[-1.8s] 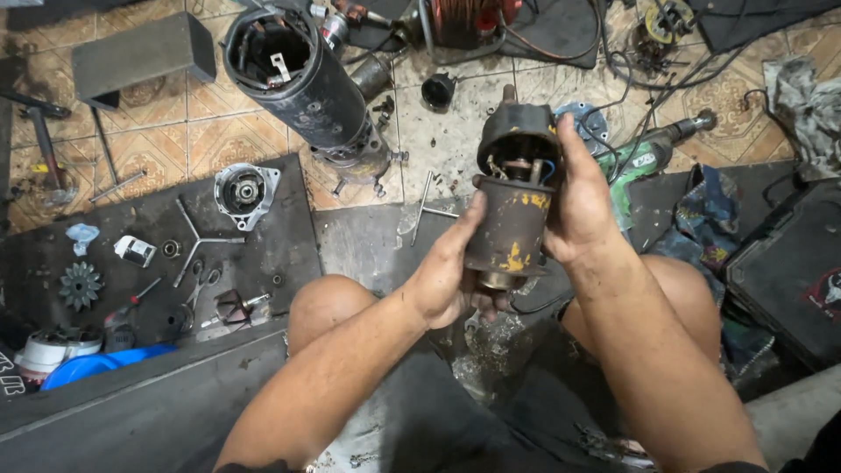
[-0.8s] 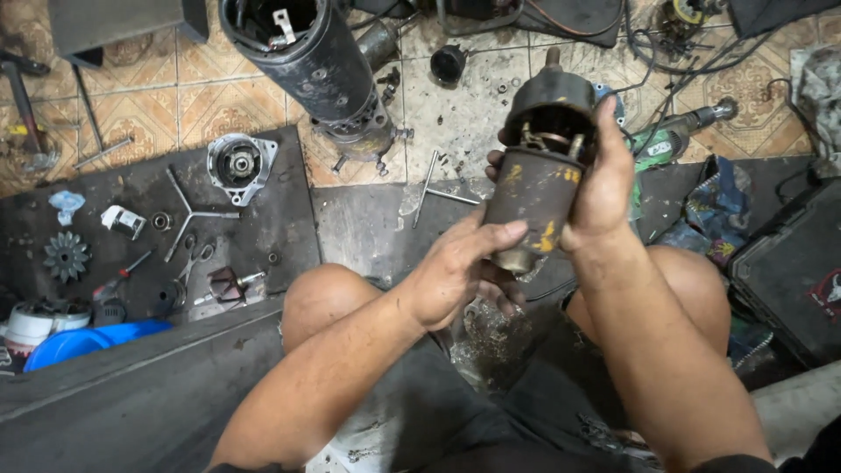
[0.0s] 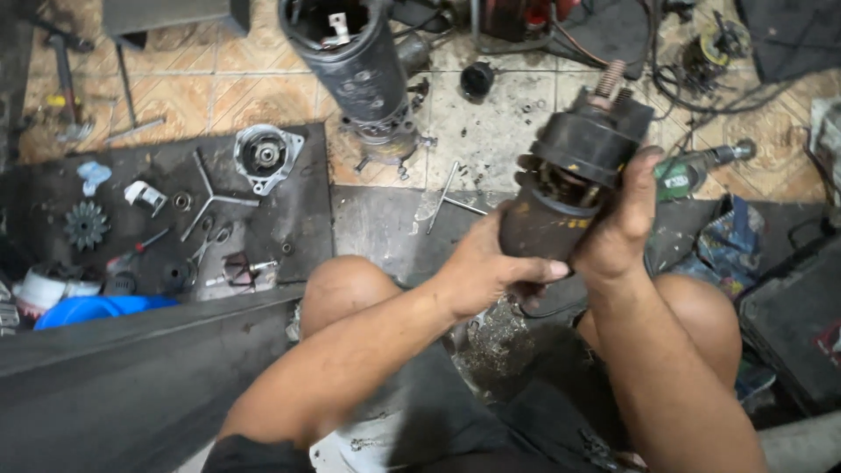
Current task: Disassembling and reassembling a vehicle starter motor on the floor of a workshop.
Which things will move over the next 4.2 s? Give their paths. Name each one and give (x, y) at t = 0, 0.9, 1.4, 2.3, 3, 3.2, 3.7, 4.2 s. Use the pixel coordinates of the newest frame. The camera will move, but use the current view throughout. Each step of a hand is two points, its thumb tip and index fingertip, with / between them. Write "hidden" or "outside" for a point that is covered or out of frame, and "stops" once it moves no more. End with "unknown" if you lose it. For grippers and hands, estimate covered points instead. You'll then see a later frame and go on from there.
starter solenoid with black cap and yellow paint flecks: (572, 181) (558, 194) (551, 230) (553, 279) (551, 298) (557, 259) (567, 223) (567, 230)
left hand: (566, 269)/(544, 223) (546, 268)/(529, 218) (529, 296)/(512, 217) (551, 322)/(547, 232) (567, 308)/(569, 244) (565, 310)/(567, 259) (562, 291)/(547, 252) (559, 302)/(546, 241)
right hand: (666, 159)/(598, 118) (618, 167)/(575, 135) (608, 232)/(599, 165) (546, 335)/(579, 224) (534, 365)/(574, 250) (532, 300)/(586, 210) (630, 194)/(585, 171) (624, 237)/(612, 170)

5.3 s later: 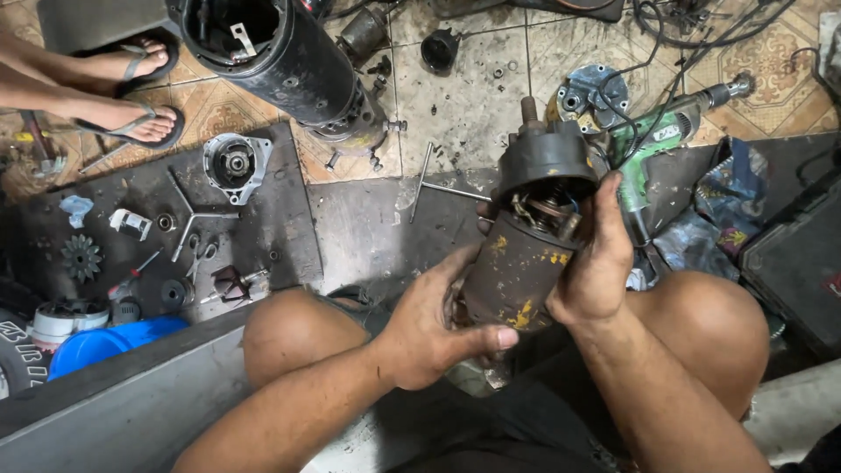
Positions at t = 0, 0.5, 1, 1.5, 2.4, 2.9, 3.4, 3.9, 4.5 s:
starter solenoid with black cap and yellow paint flecks: (532, 236) (524, 237) (511, 240) (539, 232) (552, 245) (537, 242) (525, 241) (515, 242) (516, 261)
left hand: (507, 342)/(502, 252) (482, 329)/(499, 243) (474, 332)/(495, 245) (503, 362)/(504, 255) (504, 388)/(501, 259) (501, 371)/(495, 252) (511, 360)/(501, 253) (509, 348)/(495, 257) (508, 378)/(445, 308)
right hand: (619, 179)/(529, 157) (609, 192)/(575, 146) (594, 204)/(558, 172) (623, 172)/(533, 128) (632, 190)/(526, 174) (633, 189)/(532, 153) (611, 200)/(528, 179) (593, 194)/(510, 177) (612, 225)/(516, 205)

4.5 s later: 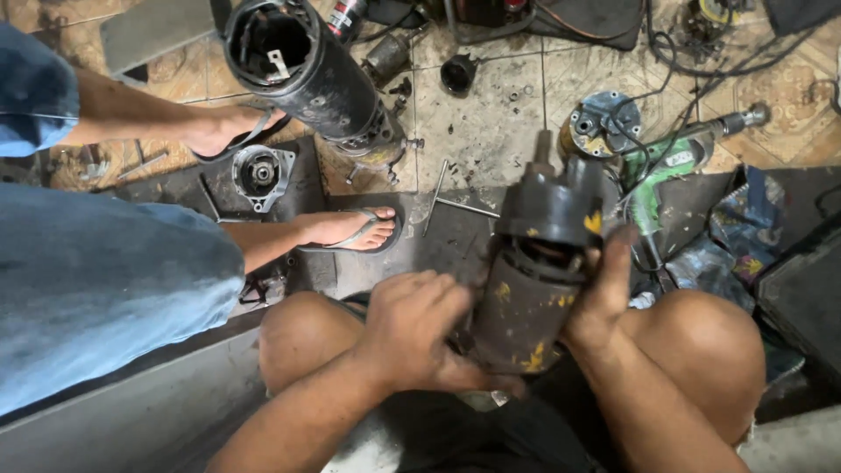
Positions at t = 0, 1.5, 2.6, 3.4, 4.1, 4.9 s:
starter solenoid with black cap and yellow paint flecks: (536, 269) (539, 287) (499, 287) (496, 278) (508, 210) (512, 218)
left hand: (522, 383)/(464, 310) (461, 307)/(480, 284) (469, 289)/(446, 209) (464, 257)/(448, 187) (469, 213)/(488, 179) (485, 229)/(499, 201)
right hand: (634, 241)/(538, 216) (611, 248)/(520, 207) (544, 269)/(523, 181) (553, 234)/(518, 176) (557, 155)/(541, 122) (551, 175)/(538, 142)

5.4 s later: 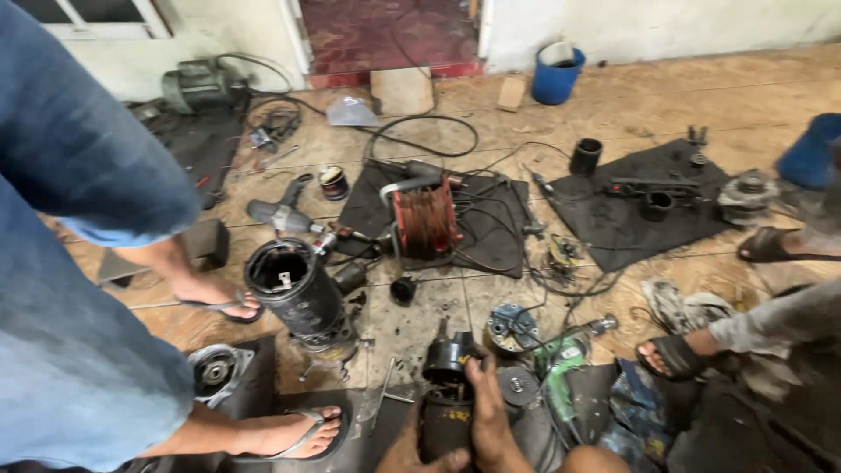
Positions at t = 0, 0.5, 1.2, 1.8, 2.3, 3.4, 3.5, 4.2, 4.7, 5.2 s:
starter solenoid with black cap and yellow paint flecks: (448, 398) (447, 402) (462, 414) (472, 414) (475, 414) (478, 417) (477, 417) (473, 410) (457, 399) (407, 376)
left hand: (464, 460)/(450, 388) (463, 469)/(439, 395) outside/(442, 405) outside/(445, 394) outside/(442, 385) outside/(444, 395) outside/(443, 393) outside/(435, 382) outside/(407, 381) (362, 341)/(364, 305)
right hand: (475, 369)/(465, 347) (476, 368)/(462, 356) (502, 373)/(459, 372) (515, 370)/(463, 360) (521, 377)/(486, 363) (523, 363)/(470, 355) (521, 362)/(470, 355) (524, 361)/(466, 353) (495, 378)/(446, 379) (437, 342)/(390, 357)

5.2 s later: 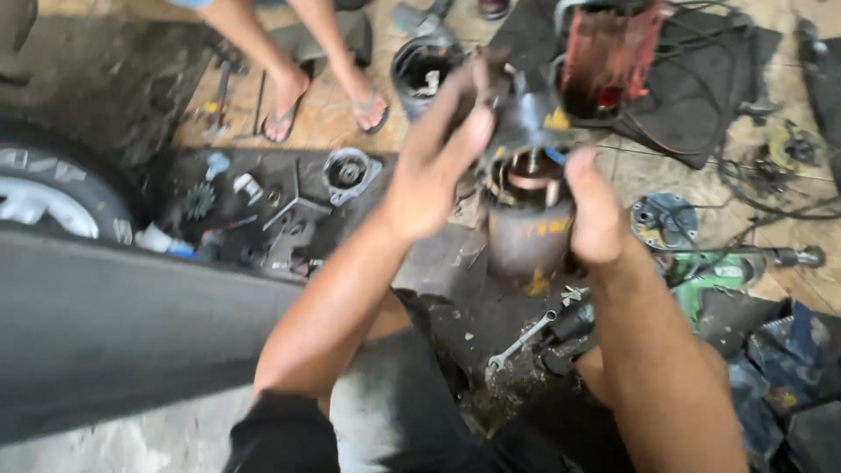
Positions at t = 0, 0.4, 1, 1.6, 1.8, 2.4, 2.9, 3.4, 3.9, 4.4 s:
starter solenoid with black cap and yellow paint flecks: (530, 187) (509, 168) (525, 162) (519, 180) (514, 174) (522, 175) (530, 177) (550, 155) (544, 168) (544, 174)
left hand: (486, 122)/(497, 75) (437, 76)/(466, 47) (488, 150)/(462, 60) (478, 154)/(467, 80) (458, 130)/(463, 72) (465, 136)/(476, 77) (463, 153)/(456, 60) (504, 169)/(519, 146) (505, 179)/(514, 152) (506, 179)/(465, 159)
right hand: (587, 152)/(510, 161) (570, 129)/(517, 110) (609, 120)/(530, 104) (640, 140)/(518, 111) (625, 142)/(507, 126) (618, 115)/(542, 98) (628, 135)/(584, 109) (650, 128)/(580, 104) (644, 136)/(587, 110) (657, 142)/(543, 88)

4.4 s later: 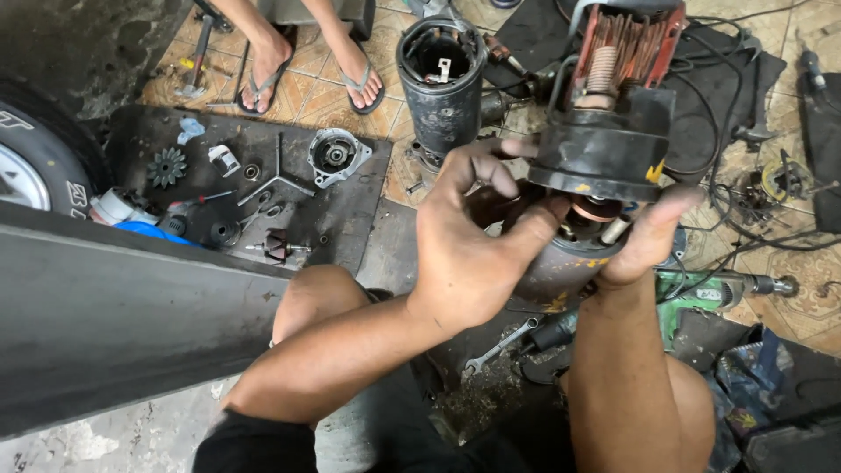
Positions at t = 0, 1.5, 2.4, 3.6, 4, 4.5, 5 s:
starter solenoid with black cap and yellow paint flecks: (582, 210) (583, 212) (536, 221) (528, 220) (534, 223) (544, 233) (555, 234)
left hand: (549, 209)/(511, 184) (546, 221)/(534, 140) (543, 170)/(511, 147) (555, 165)/(508, 158) (517, 148)/(536, 137) (493, 165)/(519, 121) (516, 159)/(542, 130)
right hand: (693, 195)/(585, 128) (659, 201)/(643, 219) (648, 223)/(559, 106) (506, 275)/(552, 207) (522, 281)/(547, 207) (546, 288)/(561, 204) (574, 275)/(564, 185)

